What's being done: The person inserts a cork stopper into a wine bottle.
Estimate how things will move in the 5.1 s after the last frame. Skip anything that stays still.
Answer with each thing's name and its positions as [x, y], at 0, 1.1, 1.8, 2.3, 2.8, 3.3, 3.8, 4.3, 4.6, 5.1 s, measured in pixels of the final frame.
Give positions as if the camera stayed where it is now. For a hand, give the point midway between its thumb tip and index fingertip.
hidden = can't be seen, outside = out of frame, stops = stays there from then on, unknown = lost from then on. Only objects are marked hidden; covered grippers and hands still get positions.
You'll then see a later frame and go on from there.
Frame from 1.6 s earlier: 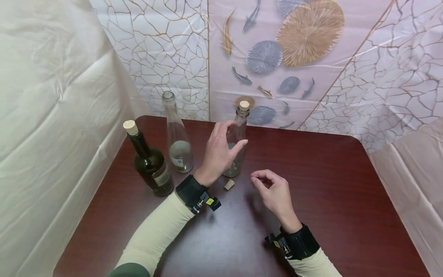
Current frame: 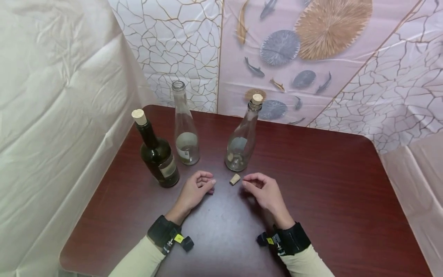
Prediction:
small tan cork stopper: [235, 179] [231, 181] [229, 184] [230, 184] [235, 182] [235, 184] [235, 185] [235, 188] stops
left hand: [219, 179] [218, 181] [232, 181] [232, 183] [235, 182] [236, 185] [218, 154] [203, 126] [196, 116] [191, 108]
right hand: [247, 181] [237, 181] [234, 185] [237, 184] [246, 177] [244, 180] [244, 182] [244, 184] stops

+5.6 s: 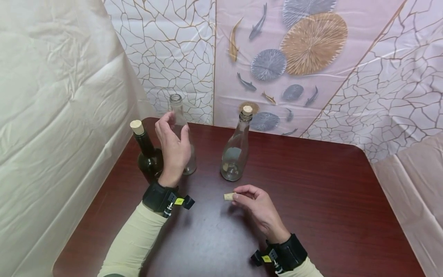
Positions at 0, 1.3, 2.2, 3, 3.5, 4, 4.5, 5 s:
small tan cork stopper: [229, 197] [228, 200] [227, 201] [227, 201] [226, 187] [219, 179] [218, 167] [215, 150]
clear glass wine bottle: [181, 137] [197, 148] [204, 157] [206, 162] stops
left hand: [185, 120] [199, 132] [206, 142] [209, 148] stops
right hand: [238, 192] [236, 194] [235, 195] [235, 194] [232, 183] [223, 176] [221, 163] [217, 145]

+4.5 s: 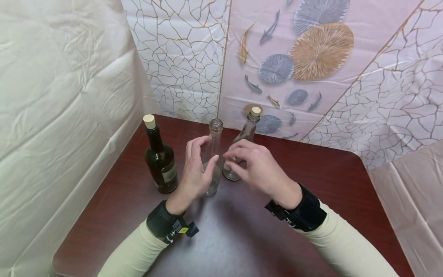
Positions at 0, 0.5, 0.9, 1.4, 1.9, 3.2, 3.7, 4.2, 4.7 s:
small tan cork stopper: [227, 165] [227, 148] [227, 136] [226, 122] [219, 118] [213, 121] stops
right hand: [230, 161] [229, 143] [229, 132] [226, 117] [220, 112] [214, 117] [219, 108] [222, 115] [222, 115]

